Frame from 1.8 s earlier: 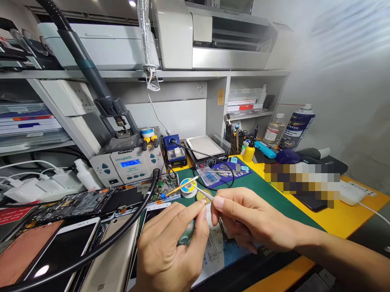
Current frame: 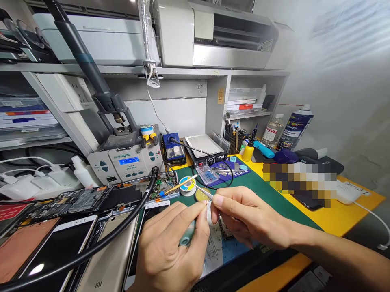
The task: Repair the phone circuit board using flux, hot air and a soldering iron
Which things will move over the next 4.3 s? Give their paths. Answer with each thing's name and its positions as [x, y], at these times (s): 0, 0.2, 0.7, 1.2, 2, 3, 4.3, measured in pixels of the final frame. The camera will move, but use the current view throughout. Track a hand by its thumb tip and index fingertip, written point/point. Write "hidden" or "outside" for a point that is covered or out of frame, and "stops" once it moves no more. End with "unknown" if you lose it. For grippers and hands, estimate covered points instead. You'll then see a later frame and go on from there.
green desoldering wick spool: [187, 234] [188, 234] [189, 234] [189, 234] [180, 221] stops
left hand: [203, 212]/[211, 209] [203, 213]/[210, 209] [203, 212]/[211, 210] [204, 214]/[210, 213] [201, 204]/[203, 227] [201, 203]/[203, 228] [201, 203]/[201, 231]
right hand: [211, 194]/[216, 221] [210, 194]/[216, 221] [211, 195]/[215, 222] [210, 208]/[228, 220] [203, 217]/[226, 212] [207, 199]/[222, 214] [210, 195]/[224, 213]

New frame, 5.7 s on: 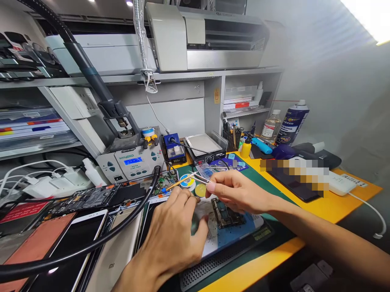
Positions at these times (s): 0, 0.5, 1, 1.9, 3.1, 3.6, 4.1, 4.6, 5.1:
green desoldering wick spool: [195, 225] [192, 224] [192, 224] [192, 224] [192, 224] [192, 224] [192, 224] [191, 222] [186, 218]
metal nail clipper: [202, 180] [200, 186] [202, 190] [208, 164] [215, 152] [224, 149] [232, 145] [235, 151] [240, 169]
left hand: [202, 213]/[204, 209] [202, 192]/[198, 196] [202, 191]/[198, 197] [191, 186]/[188, 196] outside outside unknown
right hand: [204, 186]/[210, 199] [203, 195]/[207, 200] [203, 196]/[201, 194] [210, 173]/[215, 180] [216, 164]/[221, 164] unknown

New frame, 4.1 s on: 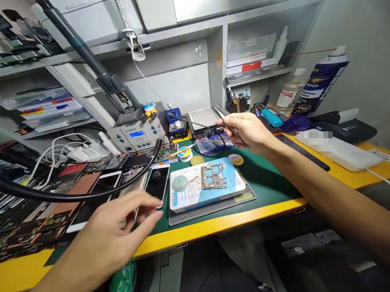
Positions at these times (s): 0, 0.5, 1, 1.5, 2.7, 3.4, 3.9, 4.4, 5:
green desoldering wick spool: [179, 183] [179, 183] [176, 180] [174, 178] [144, 148] [139, 144] [154, 150] [157, 155] [184, 155]
metal nail clipper: [223, 115] [230, 123] [237, 142] [225, 142] hidden hidden hidden hidden [218, 141]
soldering iron: [175, 117] [175, 117] [175, 117] [175, 117] [176, 116] [219, 100] [226, 121] [225, 130] [236, 140]
right hand: [218, 120]/[218, 125] [231, 128]/[230, 125] [242, 148]/[252, 152] [233, 147]/[236, 150] [159, 125]/[163, 120] [211, 91]/[210, 95] [227, 108]/[221, 113] [225, 113]/[223, 118] [228, 129]/[230, 132]

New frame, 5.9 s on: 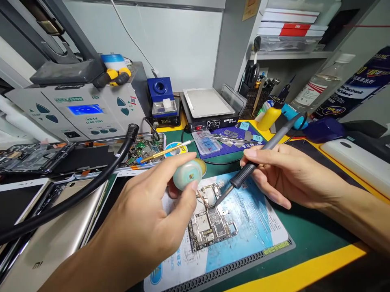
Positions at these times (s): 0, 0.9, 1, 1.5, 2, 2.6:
green desoldering wick spool: [188, 175] [186, 175] [186, 175] [185, 178] [173, 185] [171, 196]
left hand: [193, 182]/[193, 157] [197, 180]/[193, 158] [198, 180]/[194, 159] [197, 182]/[192, 161] [189, 179]/[177, 162] [196, 209]/[187, 201]
right hand: [243, 154]/[247, 172] [239, 165]/[249, 175] [238, 164]/[252, 175] [238, 164]/[253, 179] [244, 162]/[256, 174] [248, 158]/[247, 168]

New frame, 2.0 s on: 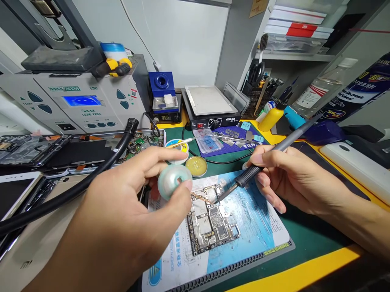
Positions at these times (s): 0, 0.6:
green desoldering wick spool: [175, 182] [172, 194]
left hand: [192, 177]/[179, 159] [199, 208]/[189, 200]
right hand: [249, 161]/[261, 174] [252, 157]/[251, 168]

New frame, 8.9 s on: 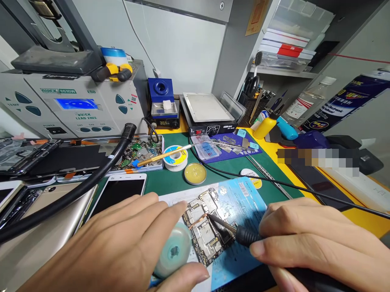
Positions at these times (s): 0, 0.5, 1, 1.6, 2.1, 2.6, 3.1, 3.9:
green desoldering wick spool: hidden hidden [176, 245] [174, 247] [173, 253] [173, 254] [173, 254] [179, 237]
soldering iron: hidden hidden [283, 252] [299, 244] [294, 258] [296, 260] [292, 256] [295, 250]
phone circuit board: hidden hidden [215, 230] [217, 238] stops

